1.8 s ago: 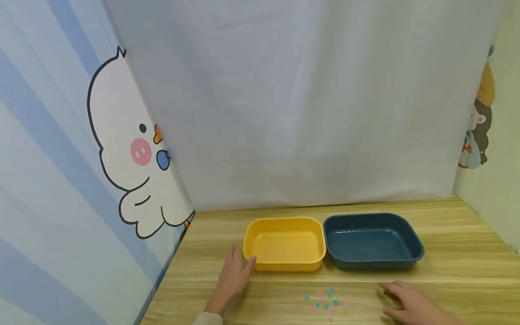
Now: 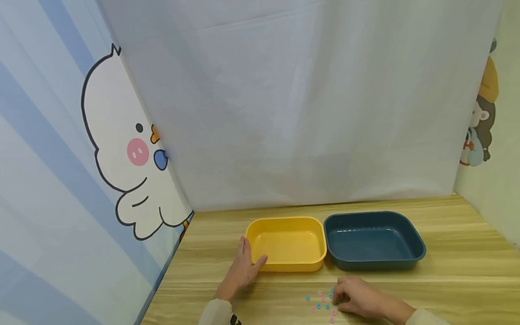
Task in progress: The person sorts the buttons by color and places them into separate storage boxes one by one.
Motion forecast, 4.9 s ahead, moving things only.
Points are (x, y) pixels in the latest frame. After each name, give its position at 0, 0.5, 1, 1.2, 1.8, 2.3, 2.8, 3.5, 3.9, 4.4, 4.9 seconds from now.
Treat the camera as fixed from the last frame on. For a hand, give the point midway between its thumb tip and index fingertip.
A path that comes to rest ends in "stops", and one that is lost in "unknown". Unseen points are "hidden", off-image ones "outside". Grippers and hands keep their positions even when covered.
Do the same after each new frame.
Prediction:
small blue button: (337, 302) (338, 301) (336, 301) (335, 302) (335, 302) (336, 301) (333, 289) (326, 267) (320, 253) (316, 244) (314, 238)
right hand: (327, 299) (329, 296) (327, 296) (327, 295) (328, 294) (331, 293) (327, 282) (319, 262) (313, 248) (310, 239) (308, 234)

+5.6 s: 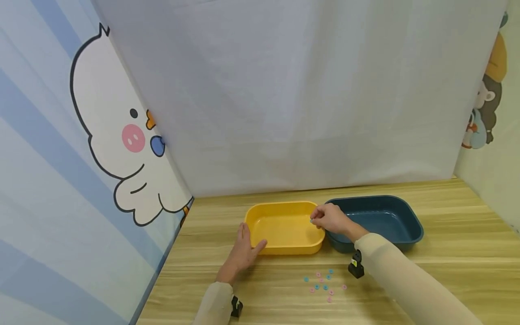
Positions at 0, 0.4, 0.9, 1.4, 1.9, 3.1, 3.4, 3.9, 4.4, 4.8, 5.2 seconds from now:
small blue button: (312, 221) (316, 234) stops
small blue button: (331, 271) (331, 271) (331, 271) (331, 271) (331, 271) (331, 271) (331, 271) (333, 273) (335, 271) (332, 265) (326, 252)
right hand: (306, 217) (306, 215) (315, 224) (319, 238) (321, 254) (324, 266) (323, 267) (326, 266) (329, 265) (325, 260) (319, 248)

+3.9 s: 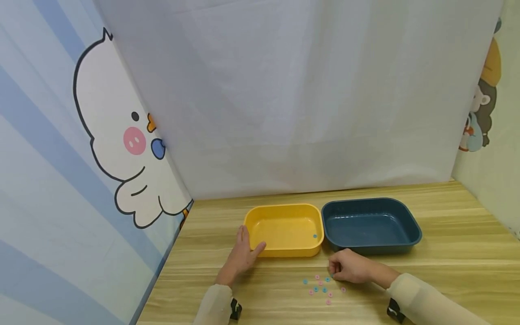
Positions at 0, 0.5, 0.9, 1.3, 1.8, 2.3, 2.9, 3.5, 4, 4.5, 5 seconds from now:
small blue button: (332, 275) (334, 273) (331, 267) (324, 254) (316, 239) (310, 233) (308, 229) (307, 226) (307, 235) stops
right hand: (325, 268) (328, 267) (324, 262) (318, 250) (310, 235) (304, 229) (302, 225) (301, 222) (300, 220) (302, 224) (307, 240)

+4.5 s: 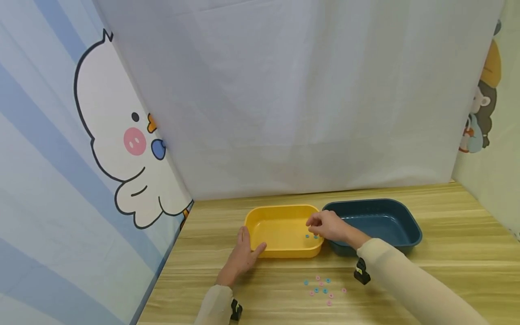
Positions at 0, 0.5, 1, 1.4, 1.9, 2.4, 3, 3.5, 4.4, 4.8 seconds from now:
small blue button: (328, 281) (328, 281) (328, 281) (328, 281) (328, 281) (327, 280) (327, 280) (327, 279) (327, 270) (324, 264)
right hand: (302, 224) (307, 241) (316, 263) (320, 271) (319, 273) (319, 274) (319, 273) (321, 272) (320, 264) (318, 259)

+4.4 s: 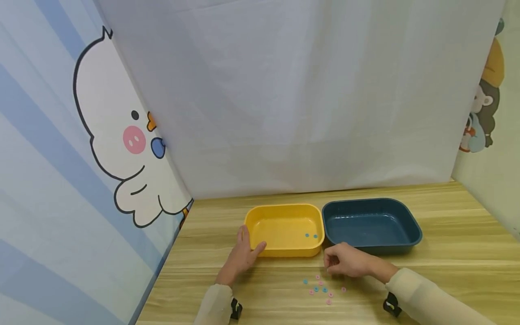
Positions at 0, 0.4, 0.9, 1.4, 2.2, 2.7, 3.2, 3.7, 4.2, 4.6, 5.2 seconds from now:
small blue button: (327, 270) (323, 264) (318, 256) (316, 238) (312, 225) (311, 220) (312, 226) (312, 233) stops
right hand: (320, 264) (317, 258) (312, 250) (308, 233) (306, 221) (305, 217) (305, 216) (306, 218) (307, 232) (309, 247) (315, 276)

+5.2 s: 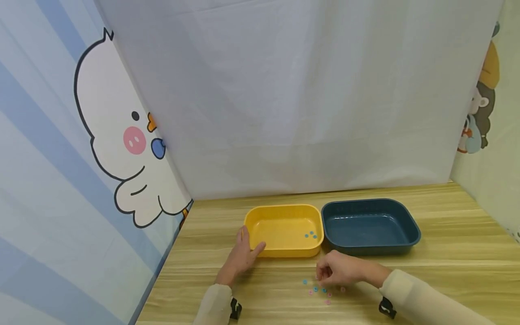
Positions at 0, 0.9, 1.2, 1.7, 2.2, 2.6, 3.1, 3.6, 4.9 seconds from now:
small blue button: (324, 291) (324, 291) (323, 290) (323, 289) (324, 289) (324, 287) (325, 276) (322, 260) (307, 231)
right hand: (314, 276) (315, 281) (315, 281) (315, 281) (316, 282) (318, 280) (319, 270) (315, 254) (301, 227)

